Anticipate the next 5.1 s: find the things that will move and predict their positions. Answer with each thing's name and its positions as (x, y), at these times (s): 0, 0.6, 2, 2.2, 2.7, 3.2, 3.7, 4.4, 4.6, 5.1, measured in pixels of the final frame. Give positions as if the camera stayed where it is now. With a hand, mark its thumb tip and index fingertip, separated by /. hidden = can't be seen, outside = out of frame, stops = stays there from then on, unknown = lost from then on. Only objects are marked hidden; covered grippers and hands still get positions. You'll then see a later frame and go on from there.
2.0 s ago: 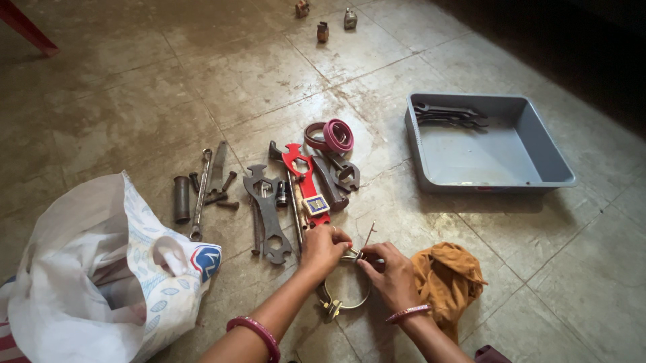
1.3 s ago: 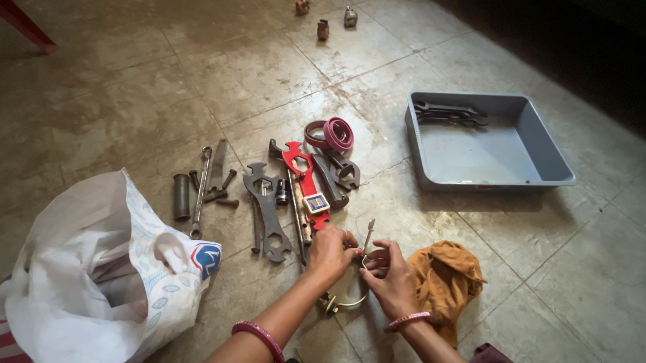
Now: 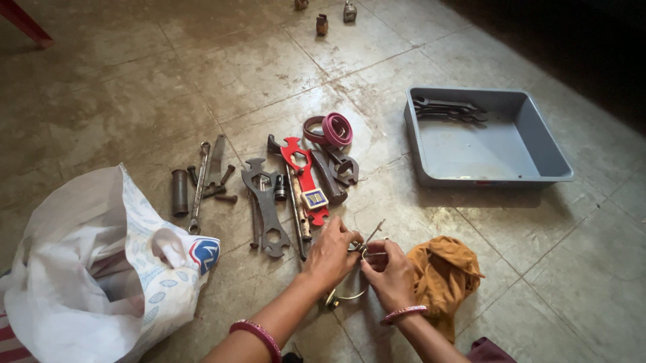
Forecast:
left hand: (357, 252)/(359, 239) (350, 253)/(353, 243) (347, 237)/(354, 226) (346, 237)/(354, 225) (363, 253)/(358, 236) (353, 242)/(352, 231) (357, 239)/(354, 241) (366, 240)/(364, 235) (365, 241)/(365, 232) (356, 241)/(364, 231)
right hand: (364, 260)/(370, 246) (363, 262)/(366, 248) (363, 258)/(366, 245) (370, 256)/(366, 244) (365, 250)/(366, 239) (369, 253)/(366, 245) (365, 251)/(361, 243) (368, 246)/(367, 241) stops

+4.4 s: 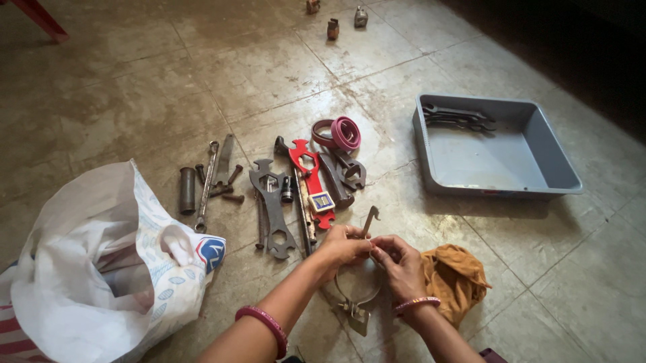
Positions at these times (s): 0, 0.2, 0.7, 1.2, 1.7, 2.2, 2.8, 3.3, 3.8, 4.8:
left hand: (372, 244)/(370, 239) (371, 245)/(371, 236) (362, 245)/(370, 235) (372, 248)/(369, 237) (368, 251)/(363, 239) (366, 251)/(364, 240) (368, 250)/(364, 238) (367, 251)/(364, 238) (367, 252)/(365, 239) (355, 254)/(366, 243)
right hand: (374, 251)/(373, 245) (375, 250)/(371, 245) (376, 250)/(373, 245) (375, 251)/(376, 245) (374, 251)/(375, 243) (401, 257)/(391, 246) (378, 258)/(375, 249) (377, 256)/(375, 245) (375, 254)/(373, 247) (374, 259)/(370, 251)

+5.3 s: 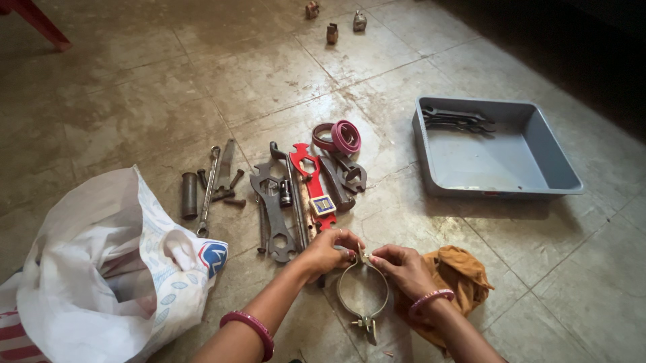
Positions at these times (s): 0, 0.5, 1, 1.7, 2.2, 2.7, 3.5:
metal ring pipe clamp: (362, 289) (364, 290) (362, 290) (367, 284) (371, 280) (386, 260) (411, 235)
short metal bolt: hidden hidden (360, 258) (367, 254) (371, 248) (386, 225) (410, 196)
small metal nut: (368, 257) (370, 259) (368, 258) (375, 253) (378, 248) (394, 226) (418, 198)
left hand: (353, 256)/(362, 248) (357, 253)/(362, 244) (352, 247)/(352, 241) (356, 249)/(363, 243) (366, 241)/(372, 240) (374, 220)/(383, 216) (394, 184)/(408, 181)
right hand: (374, 262)/(371, 260) (375, 259)/(374, 257) (375, 256)/(371, 256) (378, 256)/(371, 250) (387, 251)/(380, 245) (405, 228)/(396, 220) (434, 199)/(427, 185)

